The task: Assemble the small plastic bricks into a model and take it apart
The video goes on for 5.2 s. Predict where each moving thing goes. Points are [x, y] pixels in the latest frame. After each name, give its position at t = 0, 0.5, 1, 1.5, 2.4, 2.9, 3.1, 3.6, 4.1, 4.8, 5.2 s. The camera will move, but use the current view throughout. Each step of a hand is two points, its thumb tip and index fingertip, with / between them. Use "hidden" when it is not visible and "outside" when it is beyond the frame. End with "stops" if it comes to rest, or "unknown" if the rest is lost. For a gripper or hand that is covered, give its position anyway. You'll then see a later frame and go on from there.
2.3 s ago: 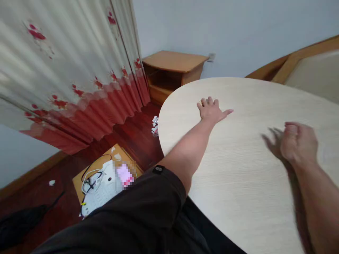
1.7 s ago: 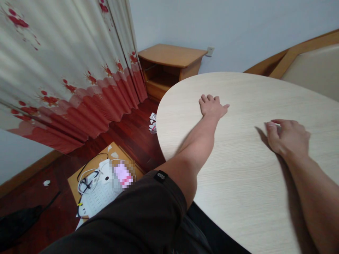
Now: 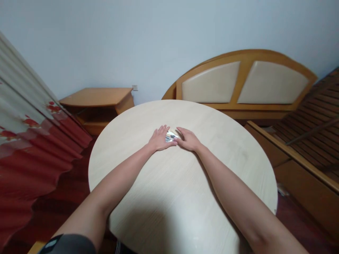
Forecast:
pile of small plastic bricks: [171, 137] [174, 134] [174, 135] [174, 132] [174, 132] [176, 131] [176, 131] [176, 131] [175, 131] [176, 129] [175, 128]
left hand: [176, 142]/[169, 127] [178, 135]/[173, 127] [175, 130]/[173, 125] [176, 135]/[173, 125] [172, 137]/[168, 126] [171, 136]/[172, 126] [172, 136]/[171, 127] [172, 134]/[172, 128] [172, 133]/[172, 129] [173, 131]/[174, 129] [171, 129]/[173, 129]
right hand: [174, 138]/[175, 128] [178, 138]/[174, 128] [175, 139]/[173, 127] [174, 138]/[175, 127] [184, 136]/[180, 126] [182, 134]/[179, 126] [181, 134]/[179, 128] [181, 137]/[179, 131] [181, 137]/[178, 130] stops

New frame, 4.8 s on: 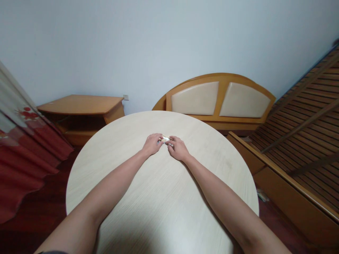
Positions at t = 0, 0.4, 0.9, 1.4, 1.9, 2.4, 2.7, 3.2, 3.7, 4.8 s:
left hand: [163, 142]/[164, 140] [162, 140]/[163, 140] [160, 148]/[160, 146] [163, 151]/[162, 147] [164, 150]/[163, 146] [162, 148]/[162, 145] [163, 149]/[163, 145] [162, 149]/[163, 145] [159, 145]/[160, 143] [160, 148]/[161, 146]
right hand: [169, 146]/[165, 143] [169, 146]/[165, 141] [161, 150]/[158, 145] [162, 150]/[159, 147] [165, 148]/[160, 145] [162, 148]/[160, 145] [163, 148]/[160, 146] [163, 149]/[162, 146] [159, 146]/[157, 145] [162, 147]/[160, 144]

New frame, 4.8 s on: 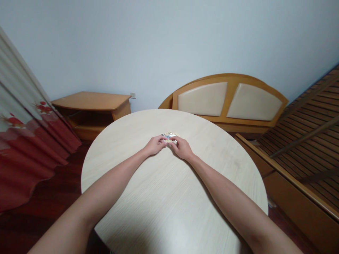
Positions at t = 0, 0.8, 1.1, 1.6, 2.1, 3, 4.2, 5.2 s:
right hand: [170, 144]/[168, 140] [170, 144]/[168, 141] [170, 143]/[169, 142] [170, 143]/[167, 140] [170, 144]/[168, 141] [168, 144]/[168, 145] [169, 144]/[167, 142] [169, 143]/[168, 147]

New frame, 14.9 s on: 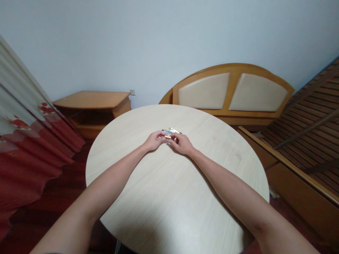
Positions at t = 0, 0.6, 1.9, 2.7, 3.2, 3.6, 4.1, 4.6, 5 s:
small tan plastic brick piece: [168, 137] [162, 140] [157, 140] [154, 141] hidden hidden hidden hidden hidden
small gray plastic brick: hidden hidden [180, 134] [178, 135] [170, 139] stops
left hand: [167, 140]/[167, 137] [164, 142]/[163, 140] [157, 141]/[157, 140] [174, 149]/[172, 151] [171, 141]/[170, 144] stops
right hand: [168, 140]/[168, 138] [167, 143]/[167, 139] [181, 136]/[179, 134] [181, 136]/[178, 135] [169, 139]/[168, 137] [171, 139]/[169, 138] [170, 139]/[171, 142] [168, 142]/[170, 142] [168, 142]/[169, 142]

